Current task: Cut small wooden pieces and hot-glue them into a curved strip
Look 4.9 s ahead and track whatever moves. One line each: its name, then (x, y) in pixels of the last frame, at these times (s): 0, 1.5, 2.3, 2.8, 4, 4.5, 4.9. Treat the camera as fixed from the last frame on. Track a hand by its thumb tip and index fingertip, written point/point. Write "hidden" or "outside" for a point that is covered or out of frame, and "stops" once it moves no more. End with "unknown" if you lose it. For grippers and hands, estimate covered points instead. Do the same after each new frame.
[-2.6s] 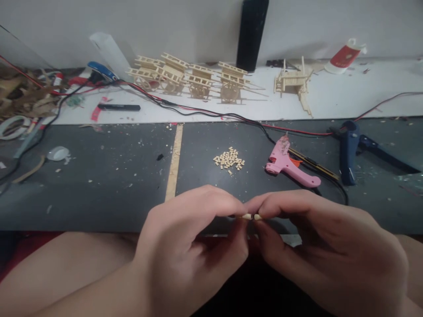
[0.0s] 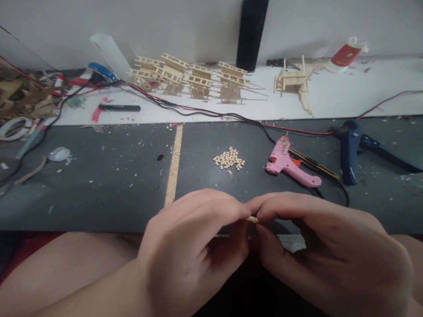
left hand: (236, 219)/(252, 226) (237, 223)/(254, 230) (235, 221)/(245, 235) (235, 221)/(244, 237) (236, 222)/(247, 241) (243, 227)/(258, 219) (247, 224)/(256, 229)

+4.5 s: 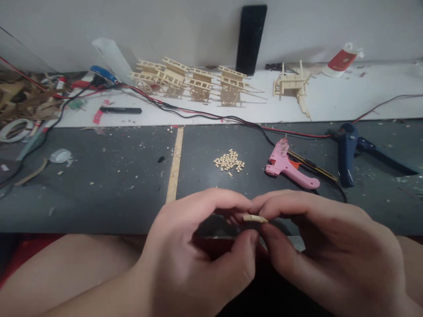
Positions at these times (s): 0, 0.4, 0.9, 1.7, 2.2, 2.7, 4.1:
curved strip of small wooden pieces: (254, 218) (256, 221) (257, 222) (257, 221) (257, 222) (257, 218) (253, 199)
left hand: (244, 228)/(258, 220) (247, 225)/(256, 230) (245, 223)/(257, 229) (244, 222)/(256, 230) (250, 220)/(257, 228) (252, 220)/(255, 225) (259, 204)/(252, 213)
right hand: (268, 218)/(259, 220) (269, 219)/(260, 227) (271, 221)/(261, 229) (271, 220)/(260, 224) (267, 222)/(258, 227) (271, 219)/(259, 221) (267, 204)/(258, 200)

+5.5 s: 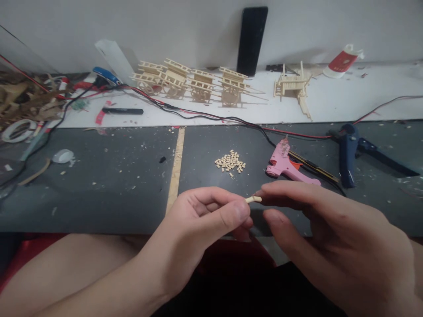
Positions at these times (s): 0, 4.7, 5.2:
curved strip of small wooden pieces: (252, 199) (277, 184) (277, 185)
right hand: (275, 209)/(262, 196) (281, 182)/(278, 192) (279, 185)/(275, 192)

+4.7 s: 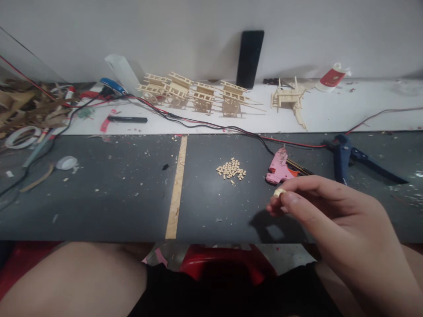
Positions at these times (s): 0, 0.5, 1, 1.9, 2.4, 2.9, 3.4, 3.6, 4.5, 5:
curved strip of small wooden pieces: (278, 192) (278, 192) (275, 194) (258, 231) (258, 222) (237, 200) (224, 187) (229, 194) (256, 217) (250, 213)
right hand: (281, 190)/(279, 200) (279, 193)/(276, 199) (276, 195)/(275, 200) (265, 231)/(262, 241) (263, 221)/(259, 231) unknown

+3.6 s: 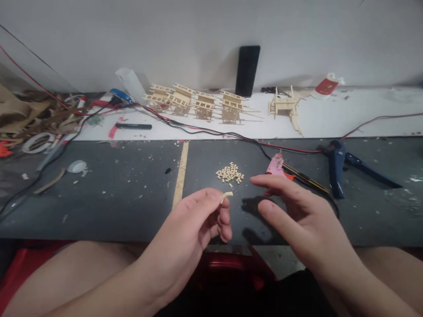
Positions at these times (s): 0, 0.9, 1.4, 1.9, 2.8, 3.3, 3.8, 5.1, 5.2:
curved strip of small wooden pieces: (226, 195) (250, 216) (245, 213) (240, 207) (250, 219) (249, 223) (248, 223) (231, 202) (233, 202)
pink hot glue gun: (278, 168) (278, 168) (278, 168) (278, 168) (278, 168) (278, 168) (278, 168) (278, 176) (283, 178)
left hand: (223, 188)/(230, 212) (251, 209)/(242, 236) (245, 204)/(237, 232) (236, 200)/(234, 227) (250, 213)/(241, 238) (250, 227)/(244, 231) (251, 226)/(248, 230) (235, 199)/(235, 207) (236, 201)/(235, 207)
right hand: (257, 201)/(254, 187) (252, 214)/(250, 229) (262, 201)/(266, 220) (319, 168)/(310, 181) (258, 216)/(252, 218) (257, 221)/(252, 226) (256, 221)/(249, 226) (271, 188)/(275, 176) (269, 191)/(276, 181)

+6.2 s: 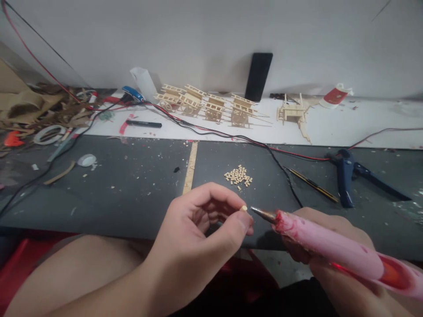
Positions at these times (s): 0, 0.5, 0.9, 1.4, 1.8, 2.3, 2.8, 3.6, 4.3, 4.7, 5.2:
curved strip of small wooden pieces: (244, 209) (244, 211) (244, 211) (244, 211) (244, 211) (245, 212) (245, 212) (244, 210) (244, 209) (194, 165) (208, 176)
pink hot glue gun: (340, 251) (337, 252) (336, 252) (337, 251) (336, 251) (336, 250) (336, 250) (335, 250) (335, 255) (294, 203) (277, 181)
left hand: (252, 213)/(245, 215) (252, 215)/(246, 217) (249, 214)/(244, 217) (249, 216)/(244, 218) (246, 216)/(244, 218) (247, 216)/(245, 217) (246, 218)/(245, 216) (246, 212)/(245, 216) (250, 215)/(244, 214) (201, 166)/(196, 168) (213, 176)/(204, 171)
right hand: (307, 237)/(283, 247) (289, 239)/(305, 269) (286, 240)/(310, 271) (288, 240)/(307, 263) (288, 237)/(311, 261) (289, 242)/(314, 267) (288, 241)/(310, 264) (286, 240)/(314, 271) (290, 232)/(316, 266) unknown

